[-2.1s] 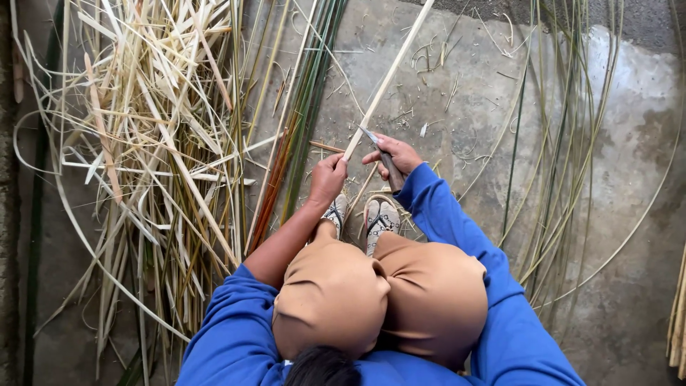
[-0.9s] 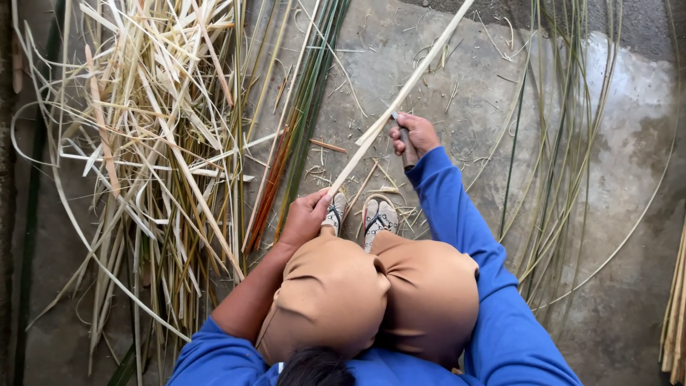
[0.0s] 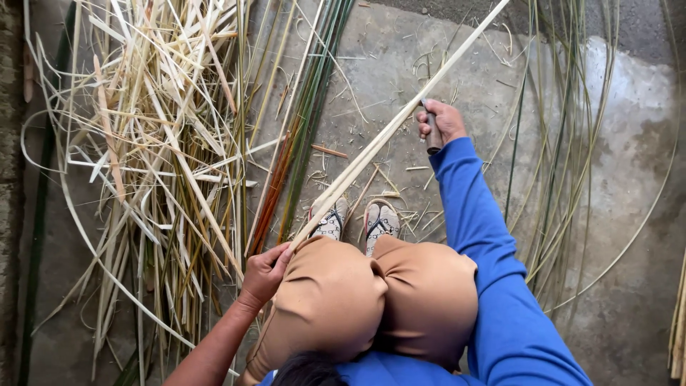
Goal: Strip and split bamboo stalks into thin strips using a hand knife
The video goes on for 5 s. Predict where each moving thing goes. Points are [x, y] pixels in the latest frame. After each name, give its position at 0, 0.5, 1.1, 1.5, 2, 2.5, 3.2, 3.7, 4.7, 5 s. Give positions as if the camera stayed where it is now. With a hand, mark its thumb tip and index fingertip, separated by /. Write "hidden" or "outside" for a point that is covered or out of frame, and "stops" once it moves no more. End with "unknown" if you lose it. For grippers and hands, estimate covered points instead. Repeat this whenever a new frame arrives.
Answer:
hand knife with dark handle: [430, 122] [449, 121] [405, 152] [392, 171] [394, 168] [417, 145] [441, 130] [441, 117] [384, 174] [401, 159]
green-skinned bamboo strip: [391, 129] [400, 141] [365, 169] [399, 130] [390, 141] [378, 158] [367, 174] [362, 173] [361, 164] [367, 172]
left hand: [289, 252]/[294, 245] [258, 298]/[260, 287] [256, 254]/[262, 252] [365, 186]/[364, 183] [354, 196]/[353, 200] [337, 219]/[334, 220] [294, 251]/[298, 251] [268, 282]/[271, 279] [346, 175]/[358, 187] [340, 202]/[347, 217]
right hand: [427, 101]/[425, 99] [447, 100]/[442, 100] [405, 137]/[400, 133] [389, 157]/[387, 154] [389, 155]/[386, 152] [415, 130]/[414, 129] [441, 112]/[439, 112] [440, 101]/[434, 100] [377, 156]/[374, 150] [397, 139]/[397, 132]

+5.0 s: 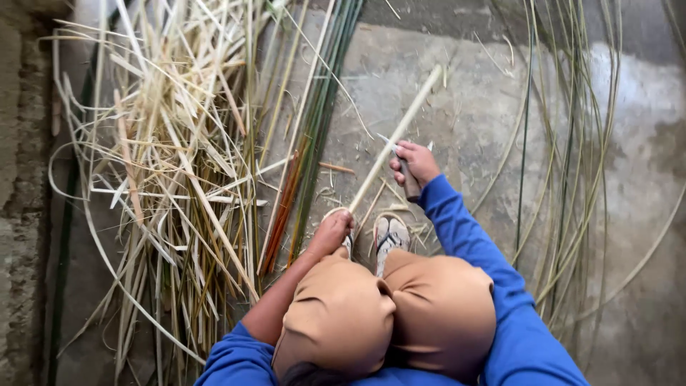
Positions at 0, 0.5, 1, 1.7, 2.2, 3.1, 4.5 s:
hand knife with dark handle: [403, 165] [445, 127] [529, 110] [393, 191] [404, 214] [405, 183] [403, 176]
green-skinned bamboo strip: [370, 180] [374, 182] [353, 187] [345, 181] [354, 198] [363, 200] [369, 196]
pale inner bamboo strip: hidden hidden hidden [364, 187] [354, 215] [336, 215] hidden
left hand: [345, 211]/[353, 225] [336, 226]/[341, 242] [321, 251]/[325, 253] [323, 232]/[329, 206] [326, 238]/[330, 227] [319, 241]/[324, 246] [208, 180]/[199, 170]
right hand: [397, 146]/[397, 139] [441, 111]/[442, 109] [531, 90]/[532, 90] [380, 177]/[381, 176] [402, 192]/[395, 196] [393, 186]/[386, 163] [393, 166]/[390, 164]

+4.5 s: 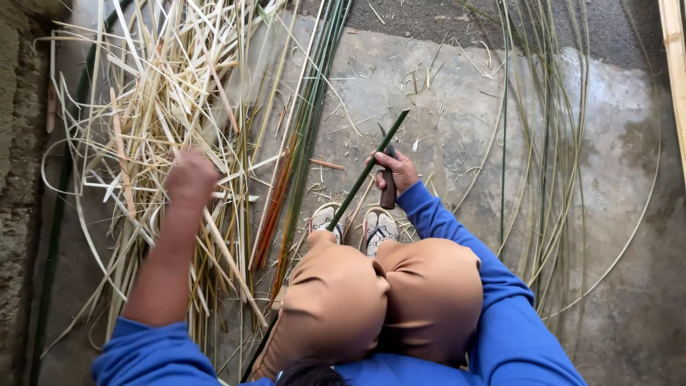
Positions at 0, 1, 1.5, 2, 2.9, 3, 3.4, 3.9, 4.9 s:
hand knife with dark handle: [389, 166] [383, 211] [416, 187] [405, 102] [404, 103] [404, 103] [408, 105] [416, 109] [425, 117]
green-skinned bamboo strip: [357, 186] [334, 175] [342, 172] [353, 169] [355, 173] [355, 173] [359, 175] [362, 174] [369, 179]
left hand: [202, 169]/[194, 160] [330, 179]/[333, 174] [345, 174]/[343, 171] [344, 182]/[346, 182] [342, 183]/[354, 192] [342, 184]/[354, 194] [343, 187]/[353, 198] [348, 191]/[357, 199] [349, 195]/[358, 207]
right hand: [379, 156]/[377, 155] [388, 186]/[363, 199] [416, 177]/[408, 180] [382, 117]/[392, 115] [389, 114]/[389, 120] [389, 115]/[389, 122] [388, 118]/[392, 127] [390, 121]/[396, 130] [397, 126]/[408, 137]

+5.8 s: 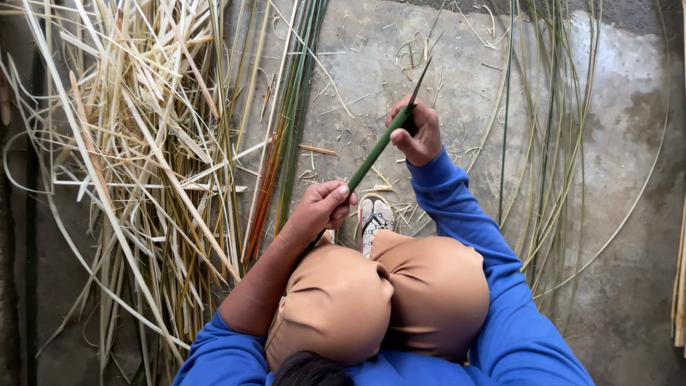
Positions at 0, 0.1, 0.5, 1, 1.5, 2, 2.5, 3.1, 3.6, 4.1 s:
hand knife with dark handle: [413, 102] [412, 103] [403, 103] [372, 127] [413, 50] [409, 70] [406, 104] [428, 100] [435, 79] [423, 97]
green-skinned bamboo strip: [356, 179] [356, 180] [353, 181] [339, 185] [358, 148] [362, 145] [373, 146] [386, 144] [388, 139] [392, 139]
left hand: [345, 187]/[353, 201] [345, 186]/[353, 201] [343, 183]/[349, 198] [344, 167]/[351, 179] [322, 205]/[330, 215] [328, 192]/[335, 203] [341, 182]/[348, 192] [344, 192]/[350, 204] [334, 197]/[337, 215] [346, 192]/[349, 210]
right hand: [392, 134]/[393, 124] [395, 123]/[395, 126] [388, 119]/[392, 135] [374, 127]/[376, 157] [420, 53]/[406, 83] [411, 71]/[404, 102] [415, 90]/[398, 123] [449, 79]/[427, 111] [435, 77]/[424, 106] [421, 99]/[413, 128]

